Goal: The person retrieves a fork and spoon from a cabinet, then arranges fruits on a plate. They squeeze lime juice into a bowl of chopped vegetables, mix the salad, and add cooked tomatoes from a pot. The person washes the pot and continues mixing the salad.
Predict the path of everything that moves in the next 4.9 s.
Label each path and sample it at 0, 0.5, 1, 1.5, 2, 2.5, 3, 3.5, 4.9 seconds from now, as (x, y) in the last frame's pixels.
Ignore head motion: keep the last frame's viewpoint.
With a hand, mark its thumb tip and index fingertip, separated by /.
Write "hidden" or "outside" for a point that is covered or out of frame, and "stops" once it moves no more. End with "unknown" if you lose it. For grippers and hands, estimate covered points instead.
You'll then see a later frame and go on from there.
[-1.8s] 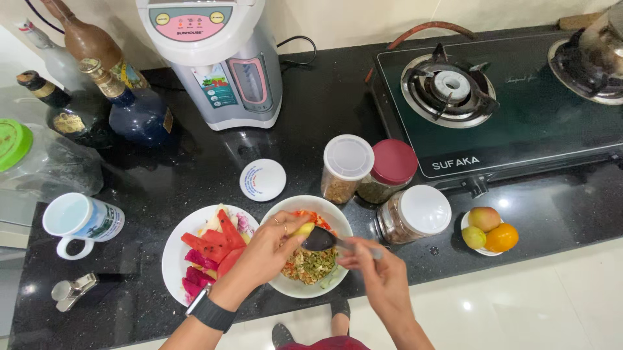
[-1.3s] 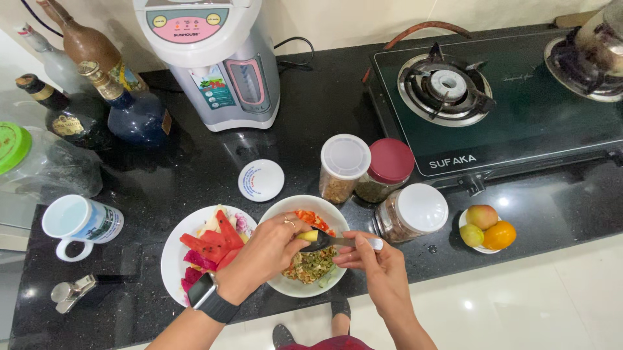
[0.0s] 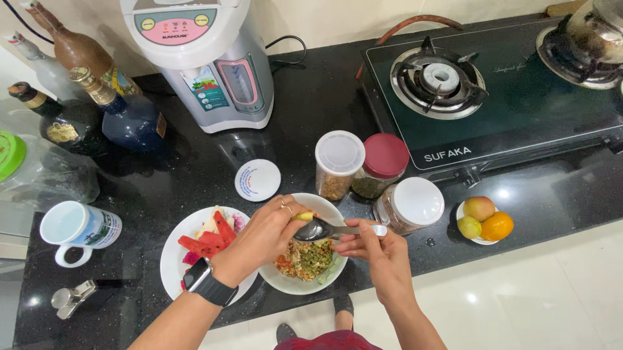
lime wedge: (305, 216) (308, 210) (303, 217) (309, 227) (320, 225) (316, 228) (309, 224) stops
metal spoon: (325, 229) (326, 223) (327, 247) (327, 237) stops
left hand: (303, 222)/(308, 213) (309, 217)/(309, 207) (304, 225)/(303, 216) (308, 232)/(310, 221) (318, 233)/(307, 230) (318, 239)/(319, 225) (309, 231)/(309, 218) (319, 233)/(310, 227) (309, 230)/(303, 225)
right hand: (365, 223)/(347, 224) (355, 218)/(342, 218) (349, 242)/(341, 239) (363, 234)/(347, 233) (366, 232)/(348, 231) (369, 229)/(352, 229) (367, 227)/(349, 228) stops

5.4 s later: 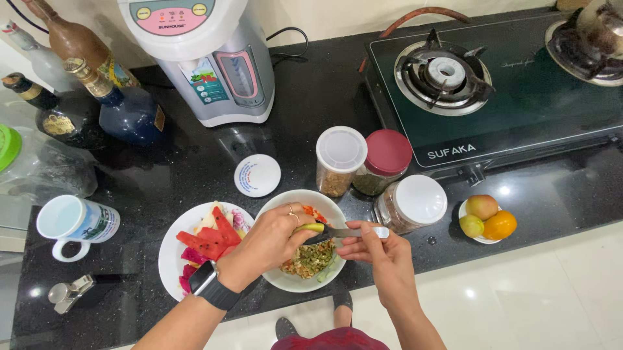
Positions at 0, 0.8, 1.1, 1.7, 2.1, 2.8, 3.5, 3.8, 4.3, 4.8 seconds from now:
lime wedge: (312, 227) (310, 216) (313, 216) (314, 223) (297, 209) (293, 222) (266, 180) (266, 178) (262, 177) (258, 176)
metal spoon: (329, 232) (327, 231) (327, 231) (330, 232) (317, 226) (319, 231) (332, 229) (330, 227) (323, 235) (325, 238)
left hand: (311, 233)/(316, 223) (308, 221)/(313, 212) (313, 223)/(306, 219) (314, 228)/(318, 214) (298, 214)/(299, 201) (292, 229)/(294, 216) (265, 183)/(264, 176) (262, 181)/(261, 175) (262, 180)/(261, 176) (277, 219)/(275, 215)
right hand: (367, 225)/(349, 226) (367, 223)/(350, 225) (368, 224)/(350, 226) (369, 224)/(352, 225) (343, 223)/(332, 221) (333, 268)/(322, 246) (363, 245)/(355, 235) (353, 257)/(348, 241) (331, 283)/(324, 259) (330, 283)/(326, 262)

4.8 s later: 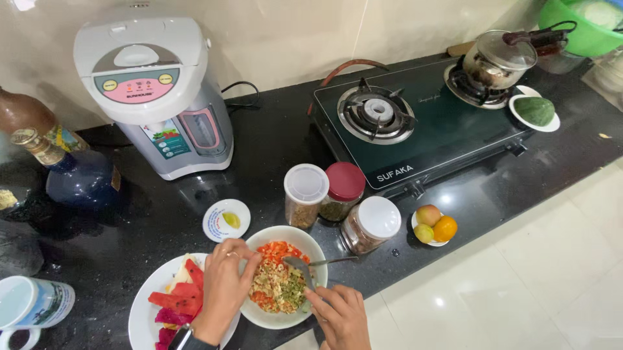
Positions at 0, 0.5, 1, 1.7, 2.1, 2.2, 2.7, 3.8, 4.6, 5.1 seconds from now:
metal spoon: (303, 268) (300, 269) (302, 273) (307, 285) (301, 272) (294, 277) (294, 278) (291, 257) (293, 250) (284, 257)
metal fork: (331, 261) (331, 261) (331, 261) (302, 261) (255, 265) (249, 270) (233, 284) (239, 274) hidden hidden
left hand: (255, 258)/(252, 255) (250, 263)/(246, 244) (253, 265)/(255, 254) (310, 250)/(307, 245) (257, 267)/(254, 264) (249, 269)/(247, 267) (244, 282)/(241, 278) (252, 273)/(252, 275) (256, 263)/(255, 268) (261, 263)/(261, 277)
right hand: (314, 312)/(308, 291) (312, 316)/(307, 294) (312, 317)/(309, 297) (319, 320)/(312, 305) (317, 296)/(311, 283) (314, 293)/(308, 282) (308, 285)/(302, 277) (293, 248)/(296, 246) (287, 246)/(299, 248) (283, 251)/(293, 254)

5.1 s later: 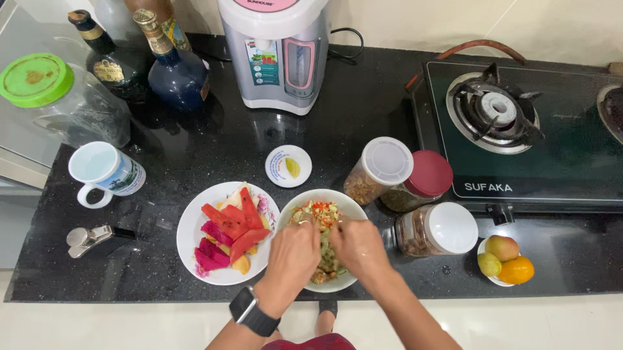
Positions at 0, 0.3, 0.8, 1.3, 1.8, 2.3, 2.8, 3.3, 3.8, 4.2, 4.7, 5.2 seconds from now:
metal spoon: (336, 227) (352, 228) (339, 230) (350, 219) (347, 256) (336, 223) (345, 232) (355, 223) (341, 226) (321, 218) (331, 211) (345, 222)
metal fork: hidden hidden hidden hidden hidden hidden hidden (298, 218) (306, 225) (299, 235) (309, 212) (300, 228)
left hand: (315, 223)/(308, 236) (302, 218)/(298, 220) (314, 219)/(312, 222) (310, 213)/(307, 217) (311, 217)/(307, 230) (313, 212)/(309, 217) (305, 214)/(302, 217) (300, 216)/(300, 218) (301, 229)/(303, 228) (294, 248)/(296, 244) (297, 237)/(301, 232) (295, 234)/(296, 233)
right hand: (338, 221)/(345, 227) (348, 219)/(351, 220) (343, 225)/(345, 228) (345, 219)/(349, 224) (342, 226)/(347, 230) (341, 219)/(347, 223) (348, 218)/(349, 223) (356, 223)/(355, 224) (351, 244)/(348, 237) (343, 249)/(335, 238) (352, 240)/(341, 227) (356, 236)/(352, 229)

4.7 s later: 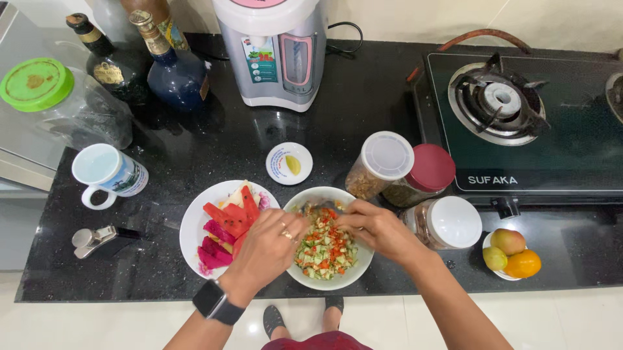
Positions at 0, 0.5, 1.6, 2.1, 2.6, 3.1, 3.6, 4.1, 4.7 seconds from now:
metal spoon: (331, 209) (345, 220) (345, 221) (339, 224) (351, 236) (334, 230) (344, 228) (339, 214) (338, 229)
metal fork: (309, 210) (300, 226) (301, 224) (307, 222) (311, 228) (318, 225) (311, 225) (318, 218) (313, 228)
left hand: (297, 235)/(301, 230) (295, 232)/(296, 231) (299, 225)/(300, 225) (305, 230)/(306, 228) (311, 229)/(310, 227) (312, 221)/(311, 220) (307, 227)/(307, 225) (311, 224)/(310, 221) (313, 228)/(310, 228)
right hand: (352, 237)/(341, 224) (357, 233)/(353, 226) (354, 232)/(353, 228) (345, 242)/(343, 234) (351, 233)/(353, 232) (345, 231)/(345, 227) (349, 232)/(349, 231) (344, 221)/(344, 219) (341, 224)/(346, 229)

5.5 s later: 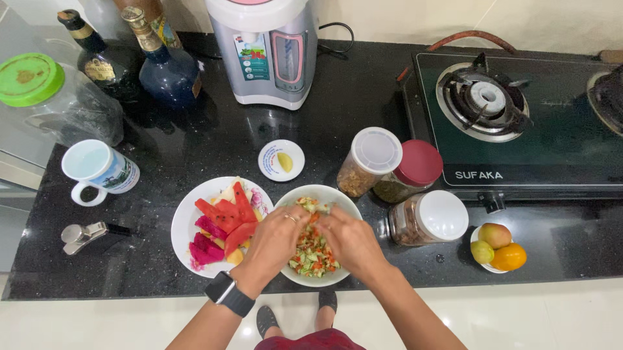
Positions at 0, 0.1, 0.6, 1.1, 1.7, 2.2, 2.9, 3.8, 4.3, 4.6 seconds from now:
metal spoon: (321, 218) (325, 221) (342, 224) (328, 222) (352, 219) (336, 229) (330, 224) (345, 255) (398, 282) hidden
metal fork: (309, 218) (305, 221) (292, 218) (302, 216) (291, 209) (295, 219) (290, 216) (316, 260) (368, 288) hidden
left hand: (301, 217)/(301, 217) (300, 220)/(298, 221) (294, 216)/(288, 216) (299, 212)/(295, 217) (295, 210)/(290, 220) (300, 217)/(296, 215) (286, 214)/(286, 217) (306, 324)/(311, 282) (496, 314)/(481, 314) outside
right hand: (329, 223)/(327, 216) (331, 225)/(330, 221) (338, 214)/(343, 221) (334, 215)/(340, 224) (342, 213)/(345, 219) (334, 220)/(341, 230) (331, 229)/(329, 228) (359, 306)/(354, 270) (532, 304)/(544, 315) outside

